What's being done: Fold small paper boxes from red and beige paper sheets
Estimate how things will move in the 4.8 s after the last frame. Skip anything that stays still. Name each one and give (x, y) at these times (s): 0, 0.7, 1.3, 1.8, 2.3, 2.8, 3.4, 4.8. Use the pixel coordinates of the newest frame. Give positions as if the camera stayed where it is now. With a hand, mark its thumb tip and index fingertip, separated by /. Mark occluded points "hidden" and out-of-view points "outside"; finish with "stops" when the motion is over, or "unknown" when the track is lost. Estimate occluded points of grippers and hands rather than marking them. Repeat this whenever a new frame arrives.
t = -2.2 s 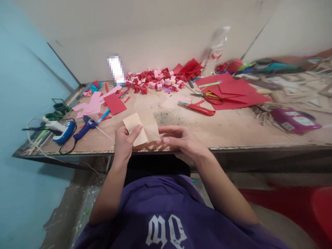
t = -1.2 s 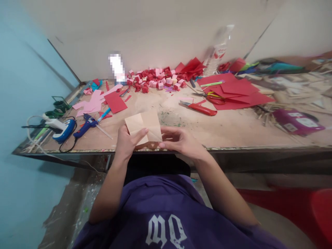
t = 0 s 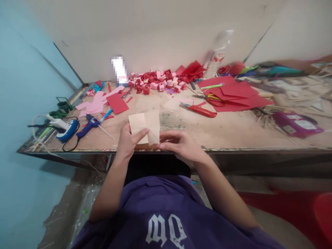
beige paper sheet: (145, 128) (146, 128) (147, 129) (151, 132) (152, 132) (152, 130) (152, 131) (149, 130)
left hand: (151, 128)/(146, 122) (150, 128)/(146, 122) (152, 131)/(149, 125) (156, 137)/(155, 132) (156, 137)/(154, 137) (156, 136)/(155, 133) (157, 138)/(154, 135) (153, 133)/(150, 133)
right hand: (157, 146)/(155, 139) (159, 145)/(152, 140) (158, 139)/(157, 135) (156, 138)/(157, 140) (156, 137)/(160, 141) (157, 138)/(158, 142) (157, 136)/(161, 144) (154, 140)/(157, 148)

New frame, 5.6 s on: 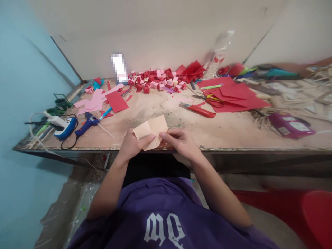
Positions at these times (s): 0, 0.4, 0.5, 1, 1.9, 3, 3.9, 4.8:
beige paper sheet: (151, 131) (151, 132) (150, 133) (154, 130) (150, 121) (154, 125) (156, 129) (153, 128)
left hand: (156, 135)/(152, 131) (156, 136)/(154, 131) (156, 137)/(154, 131) (152, 132)/(148, 125) (148, 129)/(147, 135) (156, 135)/(155, 136) (159, 137)/(161, 134) (155, 136)/(154, 132)
right hand: (158, 134)/(162, 145) (163, 128)/(165, 139) (166, 125)/(166, 136) (157, 136)/(162, 141) (165, 132)/(163, 131) (163, 134)/(162, 136) (157, 136)/(159, 138) (158, 138)/(161, 143)

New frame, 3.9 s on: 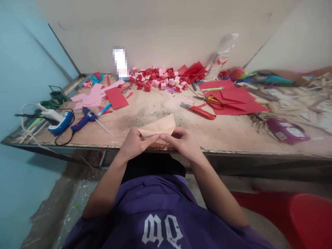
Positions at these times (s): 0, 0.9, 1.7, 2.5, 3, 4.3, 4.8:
left hand: (161, 136)/(162, 133) (157, 135)/(155, 131) (159, 135)/(156, 131) (159, 137)/(156, 132) (158, 136)/(156, 130) (159, 138)/(157, 134) (156, 131)/(151, 131)
right hand: (159, 135)/(160, 138) (159, 137)/(161, 143) (159, 136)/(161, 142) (162, 133)/(164, 141) (165, 129)/(165, 141) (160, 133)/(162, 138) (160, 135)/(161, 141)

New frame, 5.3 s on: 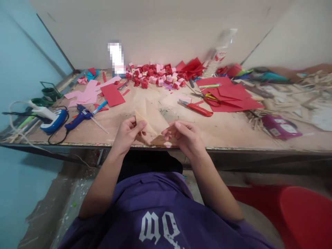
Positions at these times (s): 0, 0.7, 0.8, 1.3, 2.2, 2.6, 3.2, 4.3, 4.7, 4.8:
beige paper sheet: (150, 122) (153, 121) (153, 122) (154, 124) (148, 121) (147, 121) (148, 122) (152, 126) (154, 128) (154, 129)
left hand: (149, 121)/(146, 125) (153, 125)/(150, 126) (153, 126)/(151, 127) (157, 134)/(155, 132) (153, 127)/(148, 129) (153, 127)/(148, 129) (153, 130)/(150, 130) (156, 133)/(154, 133) (158, 136)/(156, 136) (158, 137)/(156, 136)
right hand: (173, 122)/(167, 129) (160, 131)/(158, 128) (158, 131)/(156, 131) (156, 131)/(158, 136) (159, 130)/(159, 135) (157, 129)/(158, 136) (156, 132)/(157, 137) (157, 130)/(160, 138) (159, 128)/(163, 137) (160, 128)/(163, 136)

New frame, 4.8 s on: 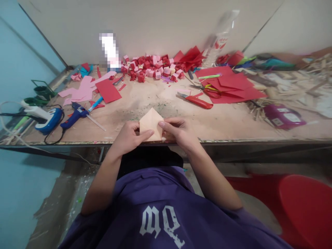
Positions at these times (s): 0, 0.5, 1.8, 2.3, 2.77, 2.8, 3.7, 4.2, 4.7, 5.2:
beige paper sheet: (151, 124) (152, 124) (153, 133) (153, 131) (156, 124) (156, 123) (152, 121) (155, 121) stops
left hand: (156, 132)/(154, 131) (154, 128)/(152, 125) (147, 120)/(146, 121) (150, 124)/(148, 120) (157, 132)/(153, 117) (158, 133)/(154, 118) (154, 128)/(150, 123) (156, 133)/(152, 124) (156, 130)/(152, 126) (156, 129)/(151, 131)
right hand: (157, 123)/(161, 131) (159, 120)/(160, 128) (160, 123)/(157, 121) (162, 121)/(155, 121) (161, 115)/(160, 119) (162, 115)/(160, 119) (158, 126)/(159, 128) (155, 122)/(161, 129) (152, 129)/(158, 136) (153, 128)/(160, 138)

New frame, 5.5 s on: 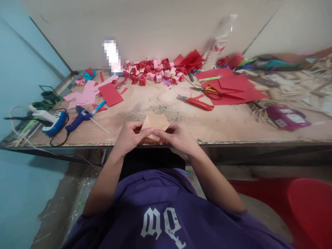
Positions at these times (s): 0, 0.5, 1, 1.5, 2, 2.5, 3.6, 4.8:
beige paper sheet: (155, 126) (153, 131) (151, 132) (151, 132) (152, 132) (151, 131) (152, 135) (156, 140)
left hand: (156, 130)/(153, 131) (154, 134)/(153, 133) (153, 134)/(152, 135) (154, 135)/(153, 137) (156, 135)/(154, 134) (156, 132)/(152, 135) (158, 136)/(153, 138) (159, 140)/(155, 143)
right hand: (152, 132)/(160, 142) (159, 120)/(160, 131) (156, 127)/(157, 133) (155, 127)/(158, 134) (156, 126)/(159, 133) (155, 125)/(157, 133) (156, 127)/(158, 133) (156, 129)/(156, 132)

